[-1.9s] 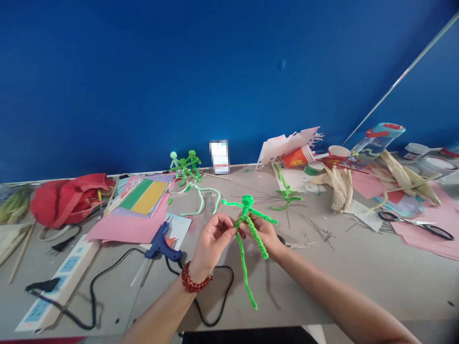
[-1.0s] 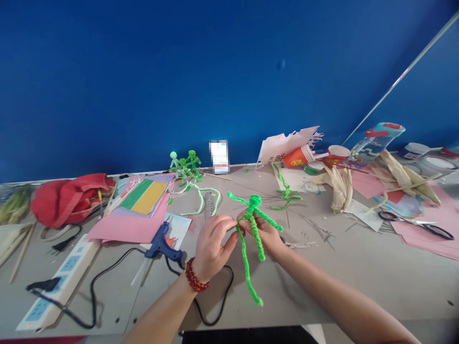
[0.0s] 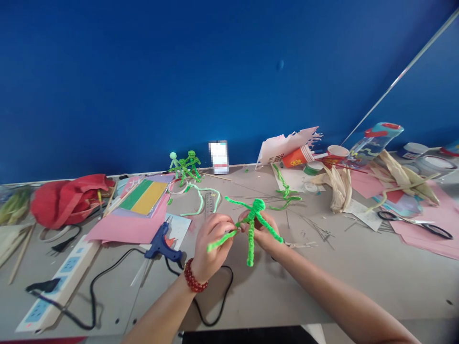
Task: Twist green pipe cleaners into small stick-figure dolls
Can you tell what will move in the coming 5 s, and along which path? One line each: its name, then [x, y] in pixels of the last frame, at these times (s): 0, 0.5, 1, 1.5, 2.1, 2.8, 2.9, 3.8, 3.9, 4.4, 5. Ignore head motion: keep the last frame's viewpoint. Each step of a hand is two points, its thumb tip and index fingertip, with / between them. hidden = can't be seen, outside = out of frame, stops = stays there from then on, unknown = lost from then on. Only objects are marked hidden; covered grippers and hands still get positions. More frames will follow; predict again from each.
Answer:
left hand: [234, 230]/[238, 232] [236, 225]/[231, 229] [236, 224]/[233, 229] [238, 225]/[233, 231] [233, 223]/[234, 232] [230, 227]/[239, 220] [230, 227]/[239, 220] [234, 223]/[236, 229] [234, 224]/[237, 228] [234, 229]/[240, 221] [234, 227]/[236, 227]
right hand: [240, 224]/[241, 225] [238, 231]/[237, 233] [238, 229]/[237, 231] [238, 228]/[238, 229] [238, 228]/[238, 226] [239, 226]/[242, 225] [239, 226]/[241, 224] [237, 225]/[238, 227] [237, 225]/[239, 225] [240, 221]/[245, 221] [237, 224]/[238, 225]

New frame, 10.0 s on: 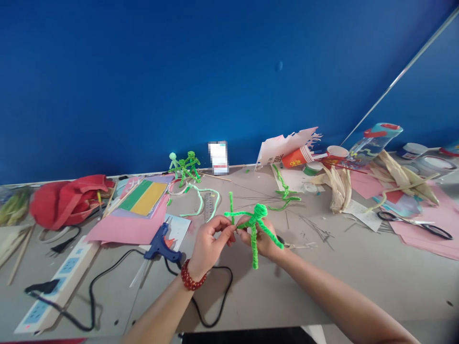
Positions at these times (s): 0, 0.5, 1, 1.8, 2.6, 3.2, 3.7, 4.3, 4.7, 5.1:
green pipe cleaner stick-figure doll: [255, 220] [256, 214] [258, 214] [257, 217] [256, 209] [257, 213] [255, 215] [257, 211] [258, 213] [259, 215]
left hand: [235, 226]/[232, 232] [230, 229]/[234, 225] [231, 227]/[240, 220] [235, 226]/[236, 231] [234, 233]/[243, 224] [235, 227]/[236, 228] [235, 224]/[230, 234] [231, 230]/[234, 224] [235, 229]/[238, 221] [235, 228]/[239, 223]
right hand: [237, 230]/[238, 234] [237, 227]/[239, 225] [238, 228]/[240, 225] [237, 228]/[239, 228] [240, 222]/[241, 221] [239, 227]/[241, 223] [239, 230]/[238, 229] [240, 226]/[244, 222] stops

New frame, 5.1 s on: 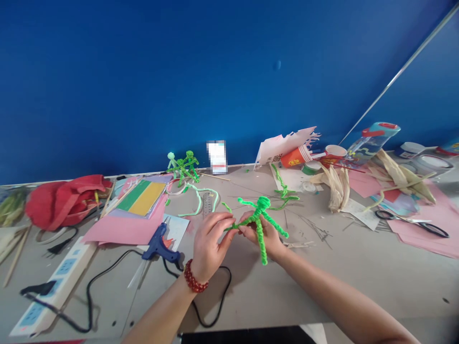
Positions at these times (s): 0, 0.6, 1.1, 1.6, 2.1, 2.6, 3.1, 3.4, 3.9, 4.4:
left hand: [233, 228]/[237, 223] [235, 228]/[232, 226] [233, 228]/[234, 223] [234, 227]/[234, 230] [235, 228]/[233, 233] [235, 230]/[231, 224] [233, 233]/[239, 227] [231, 233]/[239, 229] [233, 233]/[238, 229] [233, 230]/[232, 235]

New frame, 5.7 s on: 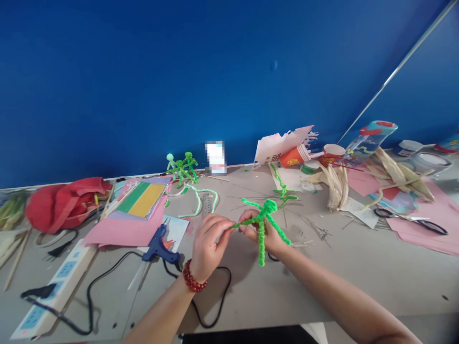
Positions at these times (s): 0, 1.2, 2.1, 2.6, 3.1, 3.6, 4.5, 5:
left hand: [231, 228]/[237, 227] [232, 233]/[243, 224] [233, 233]/[239, 228] [233, 230]/[233, 232] [230, 226]/[229, 232] [229, 228]/[236, 219] [230, 228]/[232, 231] [223, 225]/[233, 213]

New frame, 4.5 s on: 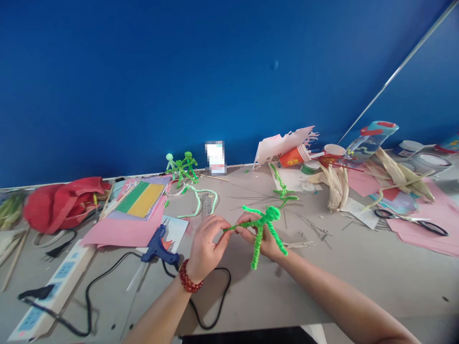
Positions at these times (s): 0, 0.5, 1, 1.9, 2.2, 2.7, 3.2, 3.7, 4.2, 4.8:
left hand: [230, 228]/[232, 232] [223, 225]/[233, 214] [230, 230]/[237, 224] [232, 226]/[227, 238] [228, 231]/[230, 228] [228, 230]/[236, 222] [228, 231]/[232, 227] [229, 231]/[235, 223] [229, 230]/[237, 225] [233, 228]/[233, 235]

